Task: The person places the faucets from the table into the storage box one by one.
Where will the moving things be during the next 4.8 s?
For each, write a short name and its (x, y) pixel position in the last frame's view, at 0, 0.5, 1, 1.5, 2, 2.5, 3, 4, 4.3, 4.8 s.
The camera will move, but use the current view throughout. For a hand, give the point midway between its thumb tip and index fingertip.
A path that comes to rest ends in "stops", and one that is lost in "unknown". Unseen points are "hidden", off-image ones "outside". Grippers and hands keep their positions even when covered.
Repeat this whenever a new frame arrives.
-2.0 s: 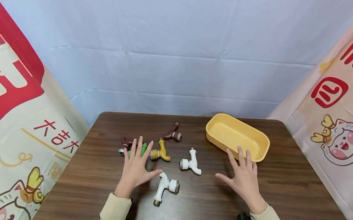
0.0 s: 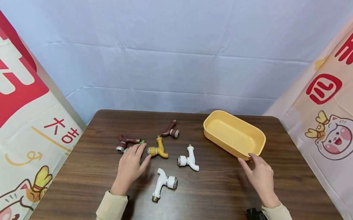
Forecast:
left hand: (152, 149) (152, 149) (151, 149) (150, 150) (150, 149) (149, 149) (145, 148) (134, 140) (131, 140) (128, 139)
right hand: (248, 156) (254, 155) (260, 153) (265, 151) (263, 151) (260, 151) (258, 151) stops

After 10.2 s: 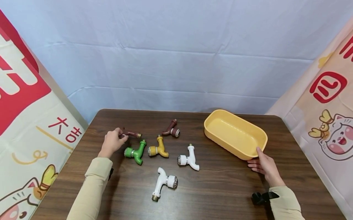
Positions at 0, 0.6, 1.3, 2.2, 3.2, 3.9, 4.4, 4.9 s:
brown faucet: (126, 133) (127, 131) (130, 127) (134, 125) (136, 123) (139, 122) (142, 121) (143, 121)
left hand: (129, 136) (130, 134) (133, 132) (137, 129) (139, 127) (142, 126) (144, 126) (145, 125)

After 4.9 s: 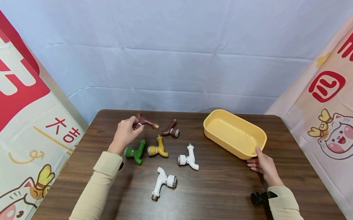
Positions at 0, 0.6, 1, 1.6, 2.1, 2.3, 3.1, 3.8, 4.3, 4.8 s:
brown faucet: (143, 120) (147, 120) (148, 120) (151, 120) (153, 119) (154, 119) (158, 117) (163, 117) (167, 116) (171, 116)
left hand: (145, 125) (149, 125) (150, 125) (152, 124) (154, 124) (155, 123) (160, 122) (164, 122) (168, 120) (172, 120)

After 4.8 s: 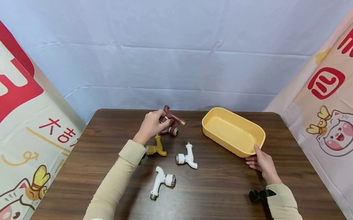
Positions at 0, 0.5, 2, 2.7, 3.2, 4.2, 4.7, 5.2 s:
brown faucet: (169, 115) (173, 115) (189, 116) (193, 116) (197, 115) (205, 115) (208, 116) (210, 118)
left hand: (170, 119) (175, 119) (190, 120) (194, 120) (199, 118) (207, 117) (209, 117) (212, 119)

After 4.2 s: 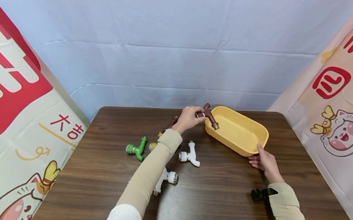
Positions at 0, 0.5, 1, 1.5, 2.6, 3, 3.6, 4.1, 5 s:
brown faucet: (208, 114) (210, 115) (213, 117) (214, 119) (216, 123) (219, 125) (215, 129) stops
left hand: (209, 115) (212, 115) (215, 118) (216, 120) (218, 124) (222, 123) (218, 120) (216, 123) (213, 127)

